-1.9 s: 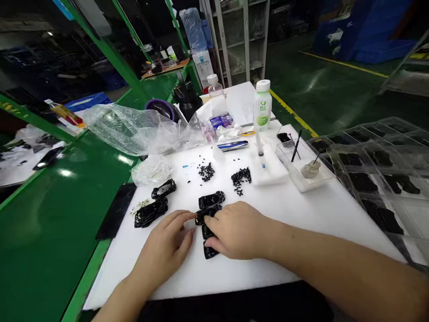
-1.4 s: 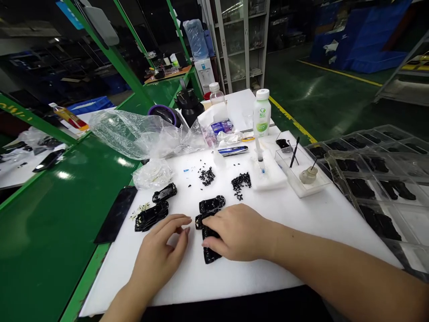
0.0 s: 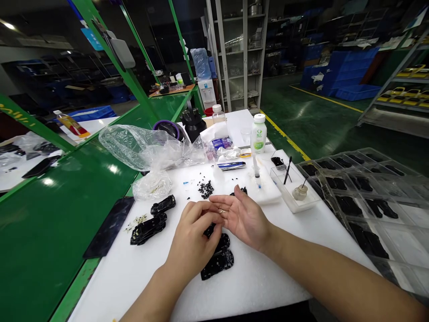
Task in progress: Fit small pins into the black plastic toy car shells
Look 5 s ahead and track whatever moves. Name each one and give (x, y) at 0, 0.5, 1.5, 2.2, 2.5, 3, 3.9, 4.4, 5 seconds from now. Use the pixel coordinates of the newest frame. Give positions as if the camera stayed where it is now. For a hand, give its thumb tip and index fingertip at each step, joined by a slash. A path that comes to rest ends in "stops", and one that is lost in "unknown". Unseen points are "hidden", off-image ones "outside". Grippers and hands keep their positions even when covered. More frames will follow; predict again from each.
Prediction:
small gold pin: (217, 216) (210, 213) (213, 218) (216, 230) (217, 232) (218, 233) (216, 229) stops
left hand: (217, 221)/(223, 224) (207, 214)/(206, 200) (209, 223)/(212, 214) (212, 231)/(215, 230) (213, 235)/(219, 230) (213, 235)/(217, 239) (212, 233)/(215, 235) (212, 233)/(217, 234) (212, 232)/(214, 231)
right hand: (234, 183)/(211, 198) (212, 216)/(212, 217) (213, 218)/(216, 224) (218, 228)/(222, 232) (219, 232)/(222, 236) (219, 232)/(221, 236) (219, 226)/(221, 235) stops

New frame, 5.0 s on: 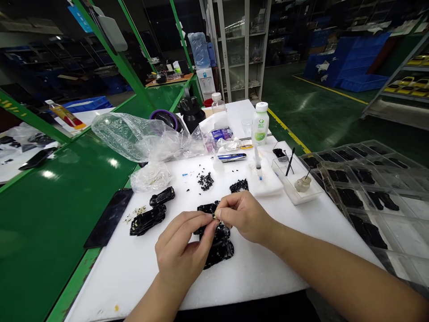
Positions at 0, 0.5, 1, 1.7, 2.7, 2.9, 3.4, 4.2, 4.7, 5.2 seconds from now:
small gold pin: (214, 217) (213, 219) (214, 220) (215, 225) (215, 224) (213, 222) (213, 222) (212, 227) (210, 226) (214, 219)
left hand: (211, 223)/(213, 222) (211, 224)/(211, 225) (211, 224)/(213, 227) (210, 229)/(213, 232) (211, 228)/(214, 229) (211, 227)/(213, 229) (208, 225)/(212, 221) (208, 227)/(213, 227) (208, 225)/(210, 231) (202, 242)/(183, 257)
right hand: (217, 215)/(221, 224) (217, 218)/(220, 226) (217, 219)/(221, 226) (218, 226)/(224, 231) (216, 221)/(219, 230) (215, 220)/(218, 230) (221, 221)/(216, 234) (219, 227)/(214, 239) (216, 226)/(209, 231) (220, 220)/(215, 225)

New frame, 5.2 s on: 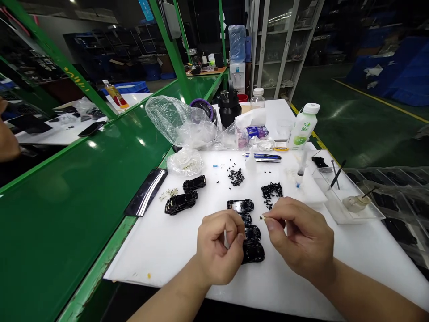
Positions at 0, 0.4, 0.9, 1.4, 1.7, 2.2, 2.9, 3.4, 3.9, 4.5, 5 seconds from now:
small gold pin: (262, 217) (257, 224) (250, 269) (259, 257) (264, 212) (263, 208) (274, 210) (268, 212) (260, 204) (253, 198) (259, 191)
left hand: (244, 237)/(226, 247) (234, 230)/(233, 234) (243, 227)/(242, 231) (239, 222)/(229, 229) (246, 222)/(235, 233) (241, 212)/(241, 227) (242, 212)/(251, 216) (249, 217)/(246, 222) (251, 218)/(255, 218) (244, 202)/(239, 207) (248, 200)/(245, 205)
right hand: (268, 220)/(265, 224) (265, 227)/(262, 232) (261, 273)/(255, 284) (271, 258)/(262, 266) (267, 210)/(268, 220) (265, 202)/(265, 210) (274, 209)/(274, 215) (267, 212)/(269, 220) (248, 215)/(248, 219) (267, 197)/(255, 194) (266, 191)/(257, 193)

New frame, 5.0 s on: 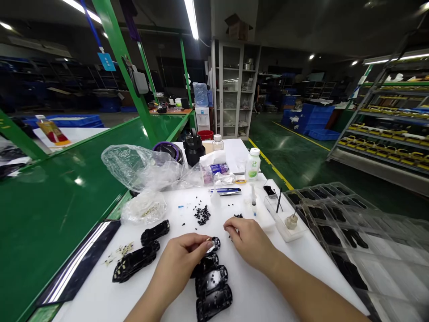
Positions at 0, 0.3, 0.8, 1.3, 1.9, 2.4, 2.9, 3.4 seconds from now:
small gold pin: (225, 228) (221, 233) (213, 245) (215, 250) (215, 252) (216, 252) (215, 248) (215, 247)
left hand: (214, 240)/(212, 246) (212, 241)/(212, 240) (217, 245)/(223, 244) (218, 254)/(224, 259) (216, 255)/(217, 269) (218, 256)/(220, 262) (216, 248)/(216, 255) (216, 244)/(215, 252)
right hand: (230, 227)/(223, 230) (228, 239)/(218, 238) (219, 249)/(212, 251) (222, 249)/(217, 257) (220, 253)/(217, 259) (224, 253)/(221, 259) (224, 249)/(223, 255) (224, 248)/(223, 255)

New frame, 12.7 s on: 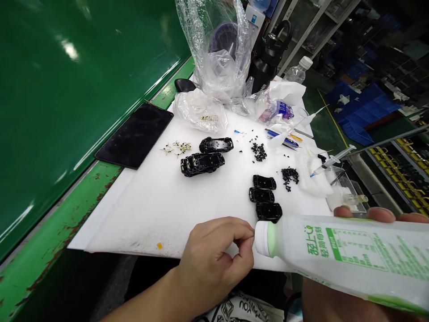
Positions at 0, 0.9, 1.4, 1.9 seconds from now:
small gold pin: hidden (253, 231) (255, 233) outside
left hand: (246, 237)/(256, 244) (243, 236)/(256, 240) (244, 237)/(257, 241) outside

